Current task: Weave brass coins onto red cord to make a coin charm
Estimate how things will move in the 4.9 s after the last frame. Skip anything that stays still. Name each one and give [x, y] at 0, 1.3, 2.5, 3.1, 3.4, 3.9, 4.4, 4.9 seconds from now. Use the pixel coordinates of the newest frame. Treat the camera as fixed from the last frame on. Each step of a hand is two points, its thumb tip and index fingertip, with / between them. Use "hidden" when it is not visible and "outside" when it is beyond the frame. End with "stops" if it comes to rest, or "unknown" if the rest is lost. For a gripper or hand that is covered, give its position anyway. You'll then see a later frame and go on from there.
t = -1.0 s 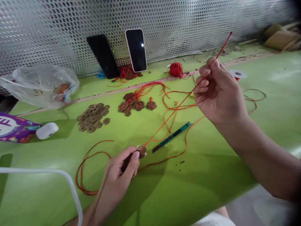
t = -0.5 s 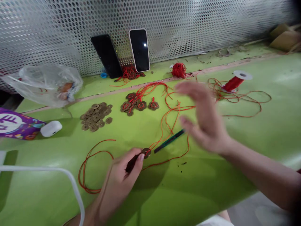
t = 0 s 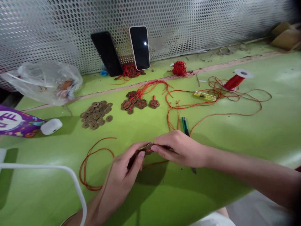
brass coin charm on red cord: [142, 152] [148, 143] [140, 157] [142, 160] [144, 160] [146, 159] [147, 154] [148, 150]
left hand: [144, 154]/[148, 147] [143, 152]/[131, 163] [146, 159]/[141, 147] [150, 161]/[142, 157] [151, 164]/[146, 155] [150, 164]/[151, 149] [147, 158]/[145, 149] [147, 157]/[147, 141]
right hand: [152, 150]/[162, 157] [163, 136]/[168, 145] [149, 155]/[156, 163] [159, 158]/[152, 150] [160, 161]/[154, 151] [157, 162]/[155, 153] [158, 158]/[157, 148] [159, 154]/[159, 144]

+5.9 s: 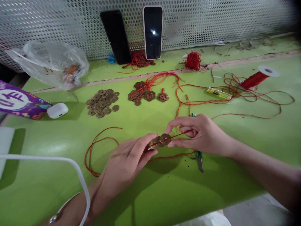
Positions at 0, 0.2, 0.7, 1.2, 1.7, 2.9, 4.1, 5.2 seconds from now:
brass coin charm on red cord: [157, 142] [157, 141] [157, 142] [156, 140] [155, 142] [154, 151] [170, 153] [200, 148]
left hand: [155, 152]/[155, 136] [155, 151]/[153, 135] [153, 148]/[152, 139] [150, 147]/[152, 137] [151, 147]/[152, 139] [157, 158]/[156, 142] unknown
right hand: [169, 146]/[168, 135] [169, 146]/[169, 136] [169, 146]/[169, 136] [167, 143]/[167, 134] [167, 146]/[164, 135] [165, 155]/[161, 146] [177, 154]/[172, 151] [229, 151]/[212, 144]

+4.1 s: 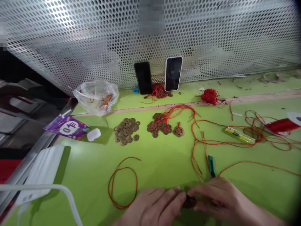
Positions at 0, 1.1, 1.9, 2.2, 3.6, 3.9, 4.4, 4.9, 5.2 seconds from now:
brass coin charm on red cord: [188, 202] [221, 203] [220, 207] [219, 206] [220, 209] [218, 207] [214, 200] [209, 192] [205, 187]
right hand: [196, 206]/[189, 198] [254, 222]/[235, 204] [255, 212]/[235, 208] [254, 212]/[236, 207] [249, 215]/[237, 207] [247, 208]/[236, 205] [244, 204]/[236, 201] [249, 183]/[245, 185] [251, 166]/[248, 167]

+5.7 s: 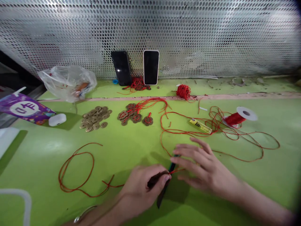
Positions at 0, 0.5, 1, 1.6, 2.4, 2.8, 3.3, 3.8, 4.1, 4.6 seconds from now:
brass coin charm on red cord: [158, 178] [161, 184] [162, 187] [161, 186] [161, 172] [163, 167] [165, 165] [164, 171] [166, 176] [165, 180]
left hand: [168, 175]/[164, 186] [170, 183]/[165, 192] [168, 186]/[166, 192] [168, 185]/[164, 193] [167, 174]/[166, 172] [163, 172]/[165, 160] [168, 175]/[165, 160] [167, 181]/[167, 166] [170, 183]/[172, 172] [171, 184]/[170, 175]
right hand: [179, 172]/[173, 160] [178, 177]/[173, 178] [177, 182]/[174, 181] [177, 182]/[172, 181] [181, 174]/[177, 169] [184, 167]/[180, 164] [182, 167]/[177, 163] [182, 172]/[178, 167] [181, 180]/[177, 174] [181, 185]/[179, 179]

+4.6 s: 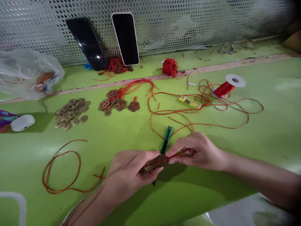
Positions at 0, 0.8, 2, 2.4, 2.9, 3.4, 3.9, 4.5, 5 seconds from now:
brass coin charm on red cord: [155, 163] [157, 151] [153, 157] [157, 163] [159, 171] [154, 175] [144, 157] [128, 172] [125, 153]
left hand: [161, 166]/[160, 157] [159, 160]/[162, 146] [160, 169]/[150, 151] [162, 174]/[155, 159] [166, 177]/[162, 162] [166, 173]/[165, 179] [160, 159]/[156, 163] [142, 176]/[143, 178] [138, 162]/[137, 156]
right hand: [171, 164]/[169, 160] [168, 151]/[166, 146] [169, 160]/[167, 154] [174, 166]/[170, 161] [179, 172]/[171, 172] [178, 176]/[170, 174] [166, 148]/[164, 145] [177, 135]/[175, 132] [188, 117]/[187, 116]

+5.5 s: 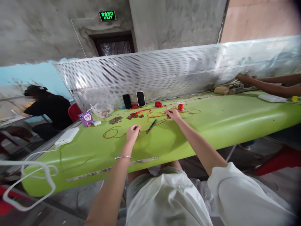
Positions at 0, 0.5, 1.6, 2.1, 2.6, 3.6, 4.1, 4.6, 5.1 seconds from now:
left hand: [141, 125]/[141, 127] [138, 123]/[139, 125] [140, 122]/[141, 124] [141, 122]/[141, 124] [141, 122]/[142, 125] [142, 122]/[142, 123] [142, 122]/[142, 124] [137, 120]/[138, 121] [137, 121]/[136, 121]
right hand: [165, 111]/[165, 114] [166, 110]/[166, 112] [140, 121]/[139, 121] [142, 121]/[141, 121] [141, 123]/[141, 122] [143, 123]/[141, 120] [141, 120]/[140, 118] [138, 128]/[136, 127] [136, 125]/[133, 125]

